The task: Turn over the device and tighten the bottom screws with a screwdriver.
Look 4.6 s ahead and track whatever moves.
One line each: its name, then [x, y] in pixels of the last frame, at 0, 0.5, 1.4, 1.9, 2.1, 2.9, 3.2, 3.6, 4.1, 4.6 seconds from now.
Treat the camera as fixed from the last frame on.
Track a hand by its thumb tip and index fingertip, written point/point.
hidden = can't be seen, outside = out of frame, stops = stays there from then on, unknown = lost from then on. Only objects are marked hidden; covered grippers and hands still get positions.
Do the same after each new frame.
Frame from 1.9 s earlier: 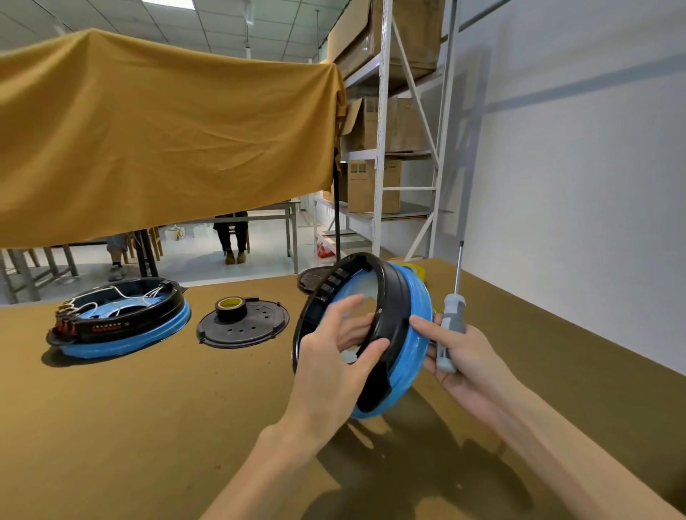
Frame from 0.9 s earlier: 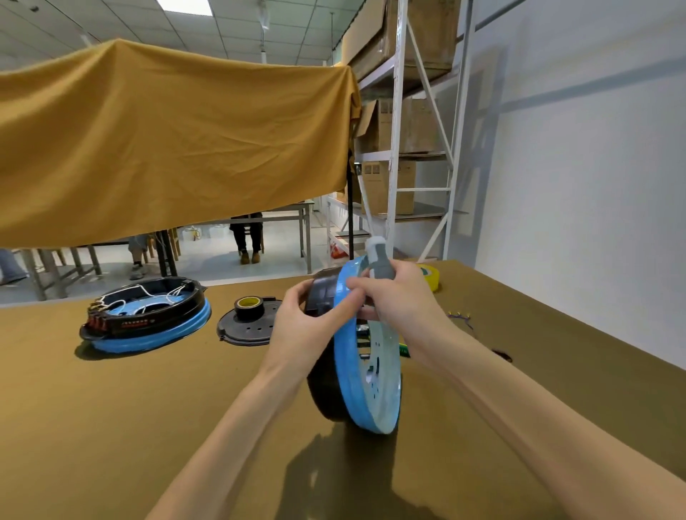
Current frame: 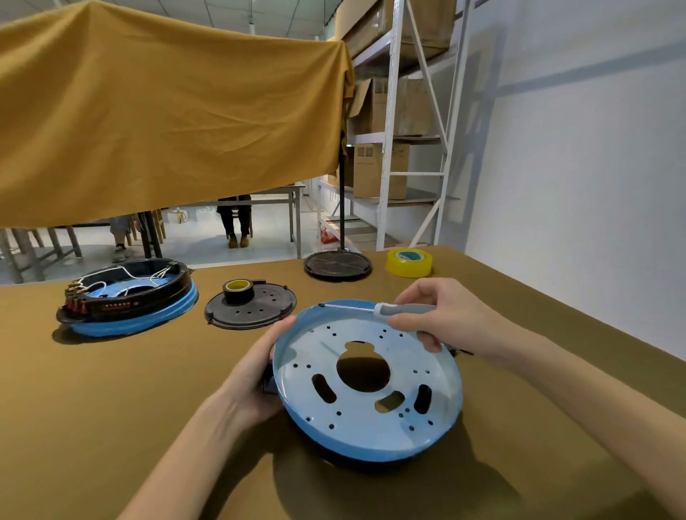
blue perforated round plate: [367, 377] [372, 383] [375, 386] [375, 385] [375, 386] [377, 387] stops
black plastic ring housing: [359, 455] [358, 463] [355, 467] [355, 467] [358, 468] stops
gray-handled screwdriver: [386, 309] [361, 268] [348, 275] [347, 276] [336, 274] [317, 277] [317, 277] [318, 278] [314, 280] [323, 279]
left hand: [302, 322]/[318, 339] [304, 334]/[318, 351] [306, 333]/[319, 353] [303, 332]/[318, 354] [305, 336]/[317, 358] [306, 338]/[318, 362] stops
right hand: [386, 318]/[393, 307] [365, 247]/[383, 229] [341, 254]/[356, 234] [338, 253]/[354, 231] [318, 251]/[342, 235] [304, 252]/[318, 243] [290, 244]/[325, 246] [283, 245]/[318, 247] [278, 241]/[319, 247] [301, 249]/[323, 253]

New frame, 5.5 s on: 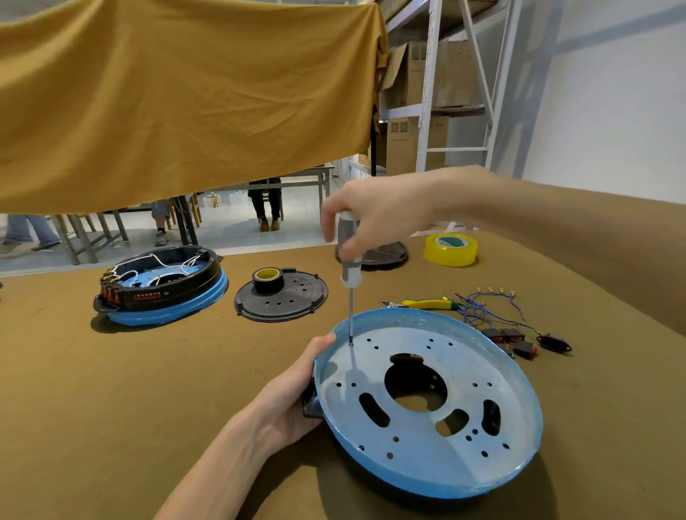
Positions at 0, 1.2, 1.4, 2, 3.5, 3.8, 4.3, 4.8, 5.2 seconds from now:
blue perforated round plate: [426, 400] [427, 400] [427, 401] [425, 397] [415, 325] [425, 315] [435, 311] [400, 329] [384, 336]
black plastic ring housing: [402, 495] [403, 497] [404, 499] [402, 492] [371, 325] [384, 326] [394, 322] [339, 324] [312, 327]
gray-handled screwdriver: [350, 272] [356, 275] [361, 274] [365, 274] [505, 246] [489, 230] [491, 221] [483, 215] [487, 235]
small metal screw: [350, 342] [352, 342] [352, 343] [351, 337] hidden hidden hidden hidden [380, 251]
left hand: [342, 339]/[353, 367] [343, 341]/[352, 366] [343, 339]/[352, 364] [328, 329]/[348, 362] [341, 264]/[346, 248] [336, 264]/[341, 256] [346, 254]/[354, 245] [332, 258]/[339, 248] [330, 277]/[334, 256]
right hand: [339, 251]/[329, 240] [345, 254]/[345, 245] [333, 249]/[359, 245] [338, 247]/[366, 241] [515, 218]/[510, 252] [501, 195]/[494, 227] [513, 211]/[499, 220] [504, 176]/[491, 207] [512, 226]/[499, 219]

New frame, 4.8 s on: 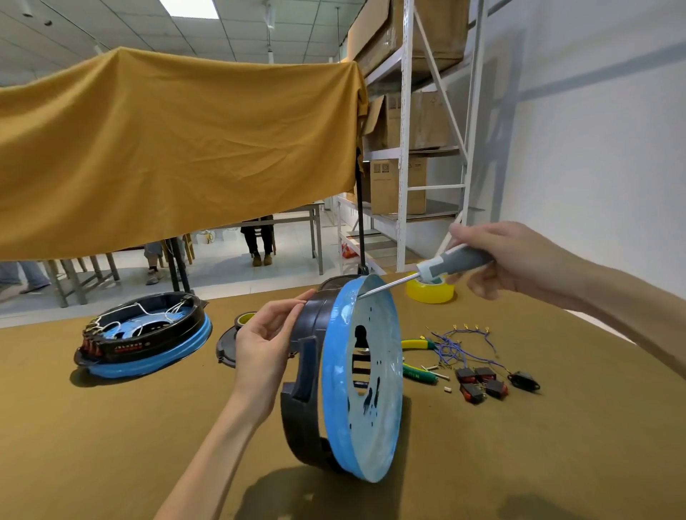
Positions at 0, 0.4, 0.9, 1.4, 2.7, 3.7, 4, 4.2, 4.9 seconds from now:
blue perforated round plate: [364, 377] [350, 385] [357, 370] [358, 352] [360, 354] [414, 383] [398, 402] [393, 406] [389, 407]
black plastic ring housing: [307, 375] [280, 380] [310, 377] [294, 372] [292, 370] [346, 450] [354, 475] [355, 483] [360, 491]
gray-handled screwdriver: [433, 269] [427, 293] [421, 290] [393, 269] [397, 281] [368, 273] [349, 308] [335, 314] [336, 322]
small metal screw: hidden [336, 309] hidden hidden hidden hidden [322, 361] [317, 370] [317, 378]
left hand: [300, 311]/[306, 301] [299, 328]/[300, 310] [319, 293]/[314, 299] [323, 309]/[310, 292] [322, 304]/[307, 293] [323, 327]/[319, 341] [314, 368]/[313, 384] [309, 379]/[311, 394] [308, 392]/[314, 403]
right hand: [446, 236]/[441, 261] [449, 285]/[439, 279] [438, 273]/[436, 283] [389, 255]/[401, 249] [394, 257]/[407, 252] [350, 236]/[372, 223] [336, 288]/[358, 276] [331, 291]/[338, 281] [340, 316]/[333, 301]

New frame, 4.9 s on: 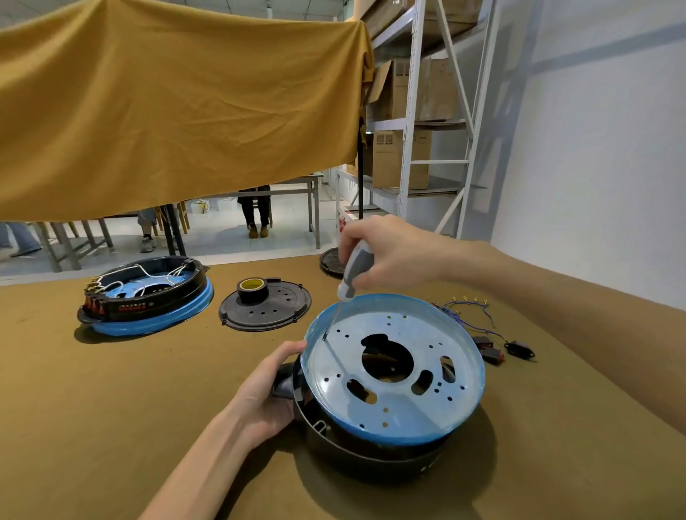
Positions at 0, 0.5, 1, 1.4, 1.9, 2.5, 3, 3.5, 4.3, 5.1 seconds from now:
blue perforated round plate: [392, 368] [393, 366] [362, 355] [360, 356] [369, 364] [373, 362] stops
black plastic ring housing: [362, 442] [367, 442] [350, 429] [352, 427] [341, 427] [339, 426] [342, 423] stops
gray-handled screwdriver: [349, 281] [381, 251] [502, 366] [508, 369] [497, 365] stops
left hand: [315, 351]/[318, 363] [316, 349]/[321, 361] [288, 339]/[288, 355] [287, 339]/[288, 355] [293, 333]/[302, 346] [291, 337]/[306, 346] [292, 338]/[306, 344] [293, 339]/[306, 346] stops
right hand: [350, 278]/[343, 264] [394, 236]/[400, 239] [492, 373]/[505, 360] [496, 371]/[503, 358] [309, 317]/[311, 324] [301, 318]/[301, 323] [307, 320]/[302, 325] [301, 321]/[312, 331] [304, 322]/[318, 333] [301, 326]/[309, 334]

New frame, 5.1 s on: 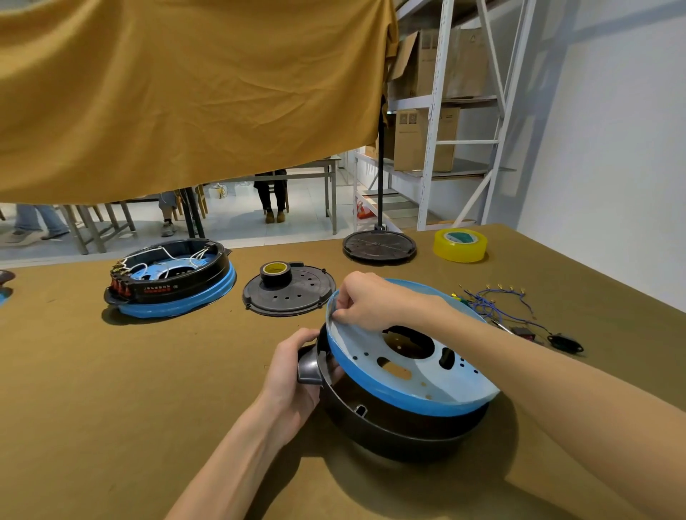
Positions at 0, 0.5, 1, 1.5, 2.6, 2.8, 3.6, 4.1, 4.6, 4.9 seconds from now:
blue perforated round plate: [411, 350] [422, 352] [439, 352] [457, 358] [477, 361] [475, 359] [483, 367] [447, 337] [364, 311] [365, 313]
black plastic ring housing: [394, 422] [399, 414] [397, 401] [395, 393] [392, 390] [391, 405] stops
small metal screw: hidden hidden hidden hidden [374, 302] [372, 299] [403, 304] [532, 295] [476, 329] [481, 335]
left hand: [325, 331]/[336, 336] [330, 350]/[332, 345] [333, 342]/[332, 335] [330, 351]/[326, 345] [320, 353]/[323, 344] [289, 338]/[291, 325] [401, 288]/[408, 309] [361, 324]/[368, 337] [298, 318]/[299, 319] [298, 313]/[306, 316]
right hand: [330, 312]/[340, 321] [354, 294]/[341, 300] [371, 281]/[359, 282] [386, 297]/[382, 307] [389, 289]/[369, 295] [389, 293]/[367, 296] [405, 311]/[402, 302] [547, 291]/[545, 289] [488, 329]/[485, 326] [491, 318]/[487, 313]

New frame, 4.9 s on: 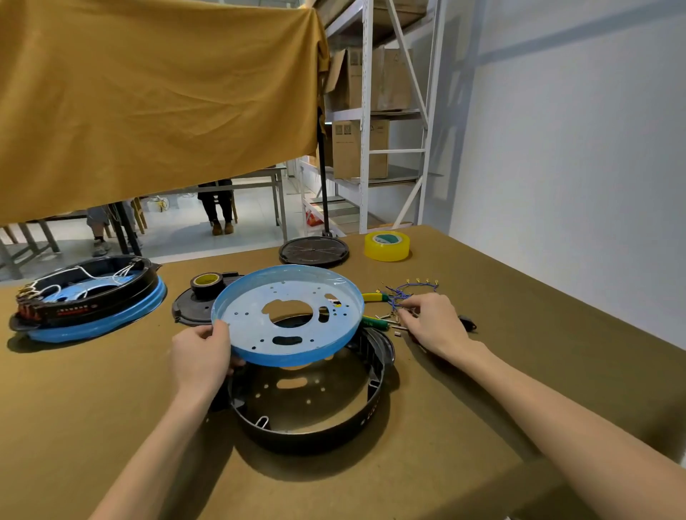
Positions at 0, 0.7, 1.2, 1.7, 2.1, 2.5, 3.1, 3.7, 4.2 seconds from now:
blue perforated round plate: [287, 314] [250, 305] [274, 319] [288, 328] [288, 329] [286, 328] [285, 330] [400, 296] [401, 306]
black plastic ring housing: [305, 388] [305, 388] [305, 388] [305, 388] [305, 388] [305, 388] [305, 388] [311, 383] [284, 328]
gray-handled screwdriver: [467, 355] [467, 355] [467, 355] [467, 355] [454, 340] [485, 368] hidden hidden hidden
yellow and green pliers: [373, 310] [341, 305] [422, 286] [484, 329] [543, 358] stops
left hand: [220, 320]/[229, 322] [184, 335]/[200, 347] [207, 328]/[222, 338] [218, 332]/[230, 340] [220, 331]/[229, 336] [218, 332]/[224, 335] [215, 335]/[218, 340] [317, 458]/[307, 420] [295, 368]/[286, 364]
right hand: [402, 308]/[399, 304] [350, 317]/[360, 314] [427, 298]/[439, 306] [495, 343]/[507, 348] [448, 340]/[465, 340] [471, 334]/[490, 346] [434, 321]/[445, 320] [461, 321]/[458, 323] [463, 326]/[461, 326]

